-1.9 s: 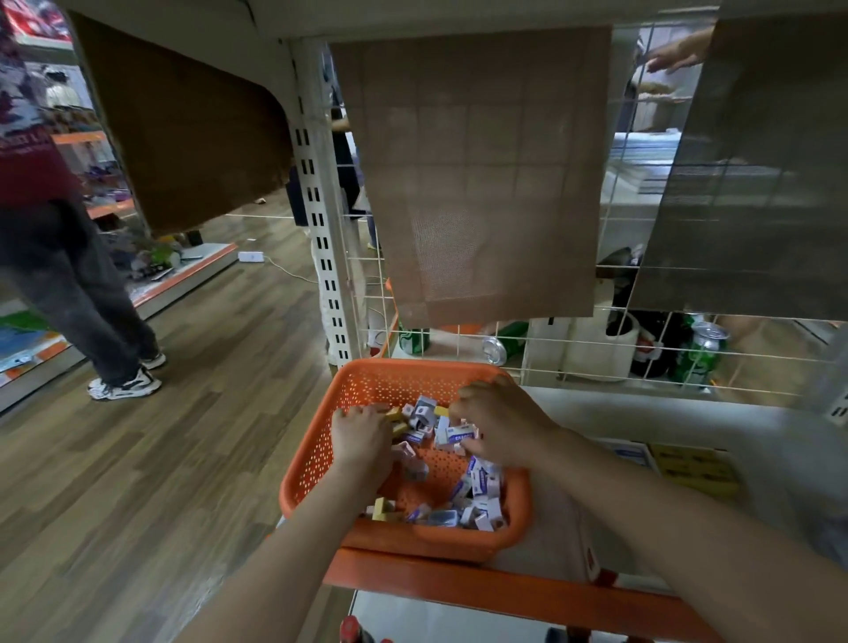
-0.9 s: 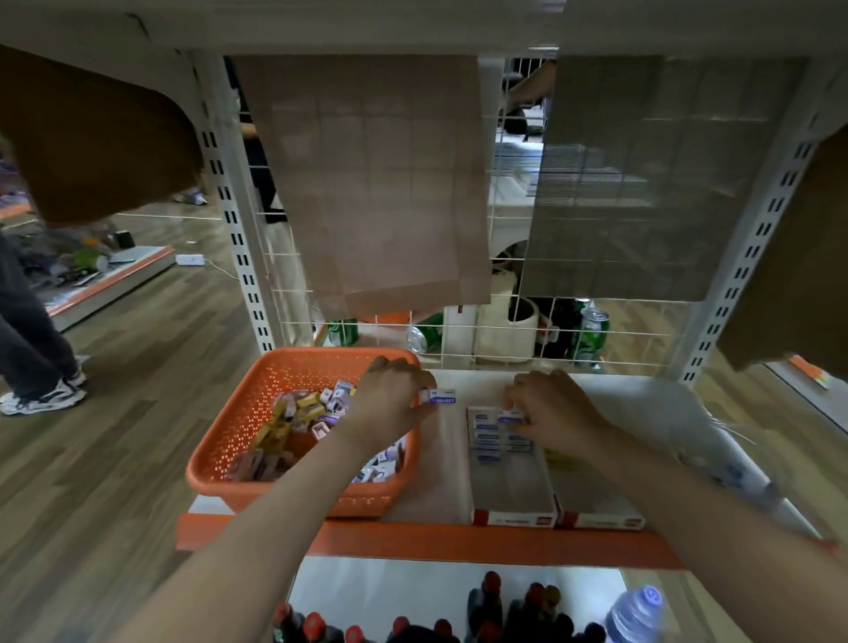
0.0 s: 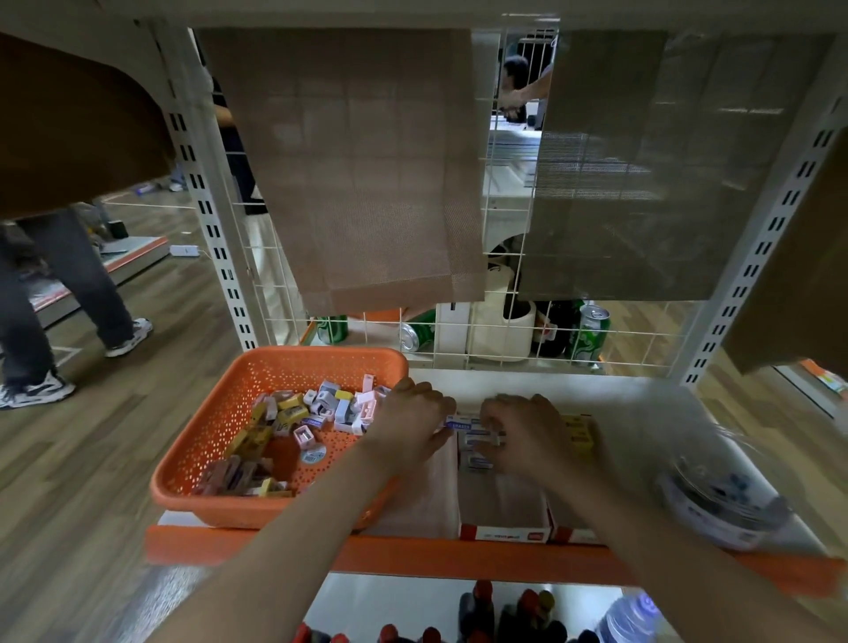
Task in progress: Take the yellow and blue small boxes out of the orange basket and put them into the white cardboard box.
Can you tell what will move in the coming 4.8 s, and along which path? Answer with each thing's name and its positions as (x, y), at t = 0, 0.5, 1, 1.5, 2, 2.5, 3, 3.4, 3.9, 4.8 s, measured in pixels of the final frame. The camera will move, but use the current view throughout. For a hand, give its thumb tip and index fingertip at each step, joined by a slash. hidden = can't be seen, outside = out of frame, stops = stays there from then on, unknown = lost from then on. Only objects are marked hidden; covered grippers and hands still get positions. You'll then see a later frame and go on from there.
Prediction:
small blue-and-white box: (461, 424) (493, 432) (485, 453) hidden hidden hidden hidden hidden hidden hidden
small pink-and-white box: hidden hidden hidden hidden hidden hidden (337, 408) (343, 410) (362, 406) (497, 386)
left hand: (453, 416)/(451, 403) (455, 419)/(445, 398) (453, 423)/(441, 405) (409, 390)/(409, 371) (258, 418)/(272, 394) (250, 420)/(265, 370) (252, 415)/(256, 396) (262, 416)/(272, 377) (257, 424)/(268, 400) (411, 391)/(424, 379)
right hand: (469, 438)/(478, 420) (482, 428)/(481, 411) (483, 450)/(481, 439) (447, 405)/(445, 402) (323, 426)/(322, 419) (314, 423)/(308, 417) (333, 408)/(331, 396) (344, 409)/(340, 401) (361, 412)/(358, 397) (491, 389)/(488, 372)

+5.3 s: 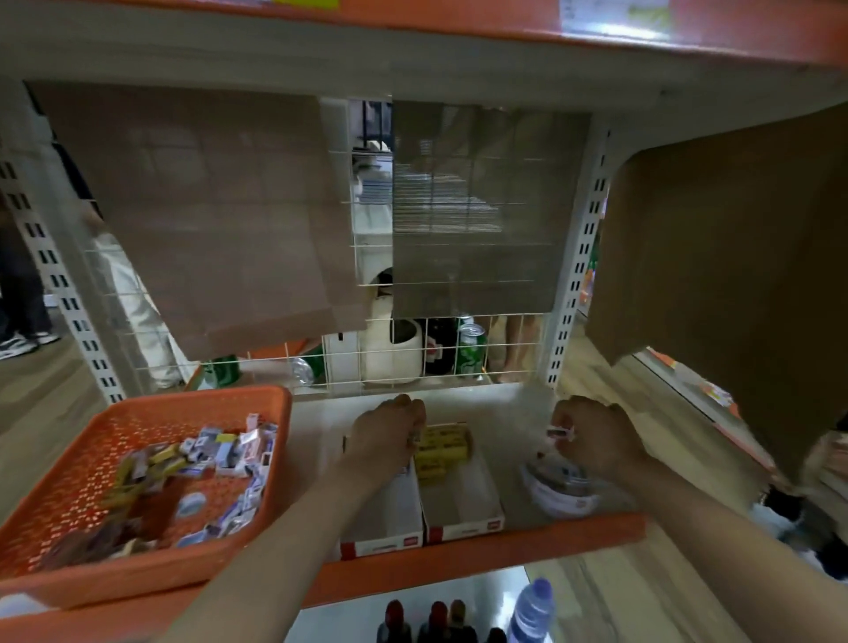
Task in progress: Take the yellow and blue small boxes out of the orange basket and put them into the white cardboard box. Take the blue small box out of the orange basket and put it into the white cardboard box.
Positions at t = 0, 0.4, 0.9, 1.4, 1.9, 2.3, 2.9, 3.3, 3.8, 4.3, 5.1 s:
small yellow box: (419, 435) (418, 436) (420, 440) (460, 410) (462, 451) (437, 459) hidden hidden hidden hidden hidden
small light-blue box: hidden hidden hidden hidden hidden hidden hidden hidden hidden (184, 496) (235, 443)
left hand: (408, 434)/(420, 420) (415, 435)/(425, 412) (411, 444)/(413, 387) (427, 460)/(406, 456) (434, 504)/(426, 502) (436, 505)/(427, 508) (435, 501)/(424, 507) (316, 425)/(312, 425) (111, 474)/(133, 454) (100, 489)/(105, 473) (175, 460)/(182, 444)
right hand: (555, 429)/(553, 420) (498, 437)/(494, 412) (401, 452)/(401, 432) (451, 426)/(460, 411) (461, 466)/(462, 447) (431, 464)/(427, 452) (428, 458)/(423, 438) (323, 424)/(320, 414) (180, 544)/(171, 531) (173, 506)/(173, 482) (238, 459)/(230, 439)

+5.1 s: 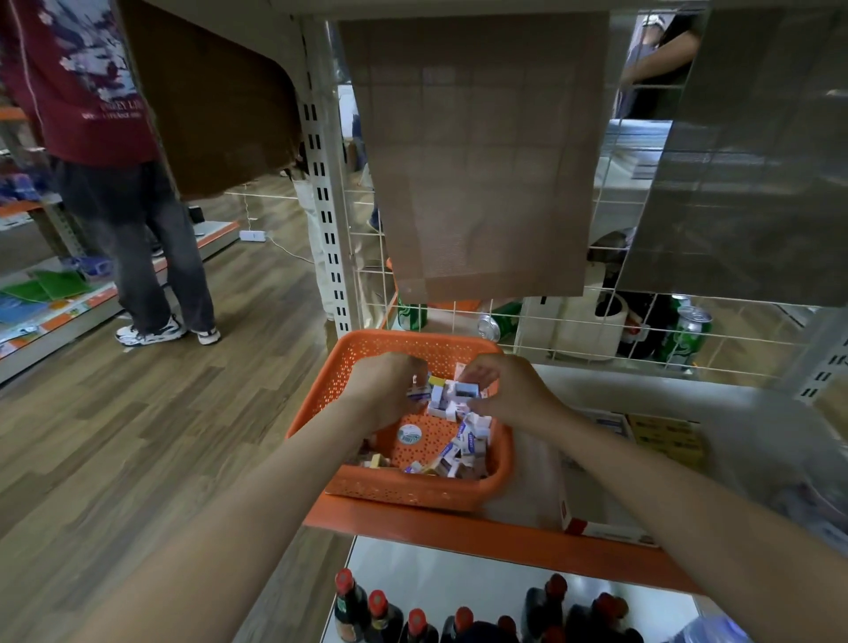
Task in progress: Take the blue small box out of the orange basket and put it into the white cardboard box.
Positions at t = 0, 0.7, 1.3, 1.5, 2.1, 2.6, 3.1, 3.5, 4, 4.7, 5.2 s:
small light-blue box: (466, 390) (676, 398) outside hidden hidden hidden hidden hidden hidden hidden hidden
small blue-and-white box: (419, 394) (586, 401) (694, 439) (690, 437) (645, 426) (622, 460) (617, 462) (611, 459) hidden hidden hidden
left hand: (417, 394)/(422, 380) (581, 395)/(595, 384) (698, 440)/(700, 420) (695, 439)/(701, 414) (643, 434)/(668, 352) (560, 460)/(558, 429) (560, 469)/(558, 442) (559, 465)/(559, 441) (450, 375)/(460, 370) (375, 412)/(384, 393) (388, 445)/(375, 432)
right hand: (469, 406)/(462, 385) (672, 416)/(674, 398) outside (834, 480)/(822, 450) (644, 440)/(642, 422) (627, 465)/(625, 447) (624, 449)/(613, 441) (610, 443)/(598, 434) (502, 408)/(491, 403) (450, 417)/(439, 423) (436, 434)/(429, 445)

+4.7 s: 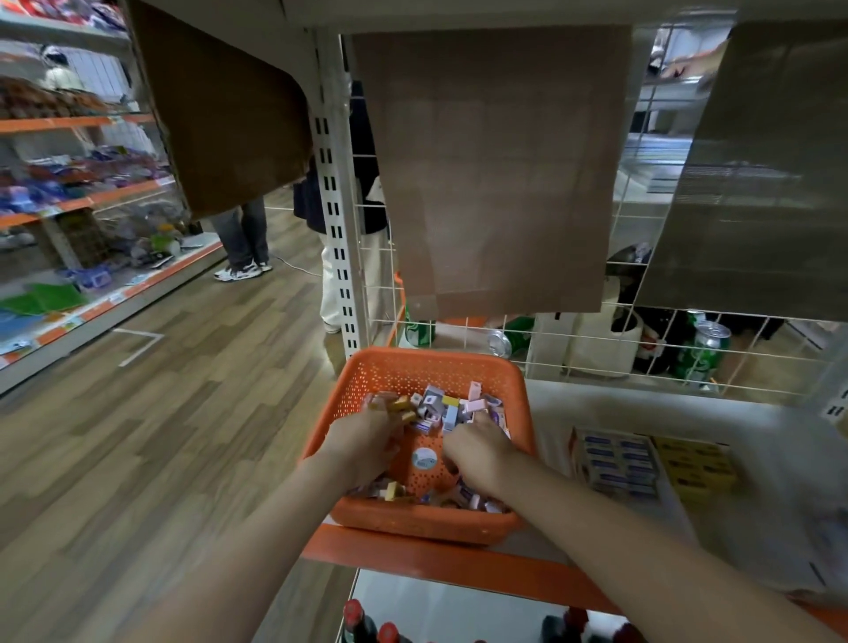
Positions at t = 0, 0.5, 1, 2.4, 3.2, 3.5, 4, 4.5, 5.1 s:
small blue-and-white box: hidden hidden (440, 465) (550, 398) (665, 473) (646, 484) hidden hidden hidden
small yellow box: hidden hidden hidden (476, 410) (596, 439) (593, 444) (595, 452) (679, 452) (728, 475)
left hand: (392, 436)/(399, 415) (405, 471)/(390, 456) (410, 466)/(410, 449) (475, 416)/(485, 401) (599, 444)/(609, 417) (598, 453)/(606, 422) (595, 460)/(613, 390) (648, 465)/(656, 409) (702, 519)/(669, 507)
right hand: (470, 440)/(458, 446) (455, 459)/(448, 471) (462, 454)/(454, 446) (563, 392)/(545, 385) (666, 477)/(664, 471) (654, 473)/(644, 454) (630, 475)/(630, 457) (690, 471)/(685, 451) (732, 488)/(720, 470)

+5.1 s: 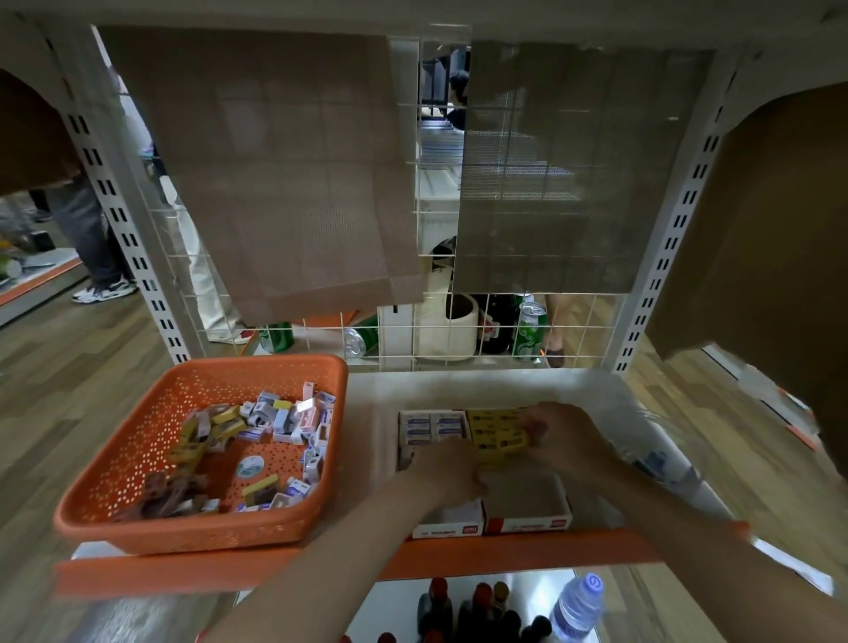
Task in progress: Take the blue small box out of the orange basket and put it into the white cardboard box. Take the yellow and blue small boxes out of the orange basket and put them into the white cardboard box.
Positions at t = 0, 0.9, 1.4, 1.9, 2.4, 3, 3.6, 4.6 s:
small yellow box: (261, 488) (261, 488) (261, 488) (261, 488) (261, 488) (263, 479) (297, 436) (505, 409)
small pink-and-white box: hidden hidden hidden hidden hidden hidden (236, 432) (435, 415)
left hand: (487, 477)/(468, 472) (486, 483)/(473, 479) (473, 444)/(456, 448) (264, 392)/(274, 392) (149, 447)/(177, 433) (167, 451)/(185, 444) (244, 428)/(248, 412) (448, 411)/(443, 392)
right hand: (518, 445)/(511, 431) (519, 452)/(513, 449) (502, 429)/(502, 435) (290, 431)/(278, 427) (265, 482)/(263, 479) (258, 487)/(255, 461) (293, 444)/(287, 423) (494, 426)/(511, 409)

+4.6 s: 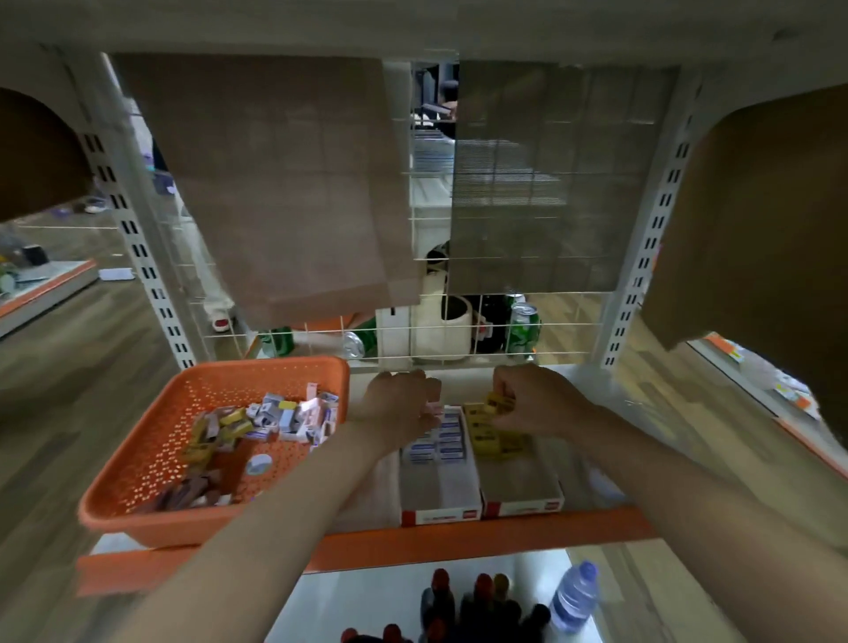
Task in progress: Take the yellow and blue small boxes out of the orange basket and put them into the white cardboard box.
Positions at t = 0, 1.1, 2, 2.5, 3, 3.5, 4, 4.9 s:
small yellow box: (498, 400) (509, 441) hidden hidden hidden hidden hidden hidden
small pink-and-white box: (433, 408) (462, 433) (463, 422) (578, 389) (634, 430) hidden hidden hidden
left hand: (445, 404)/(440, 386) (472, 430)/(466, 409) (473, 422)/(465, 407) (496, 436)/(492, 417) (490, 477)/(485, 453) (487, 460)/(479, 444) (310, 399)/(313, 401) (228, 469)/(238, 465)
right hand: (489, 417)/(504, 400) (509, 444)/(499, 437) (463, 440)/(468, 423) (564, 400)/(576, 393) (628, 431)/(626, 418) (579, 407)/(570, 401) (353, 408)/(345, 407) (301, 461)/(293, 456)

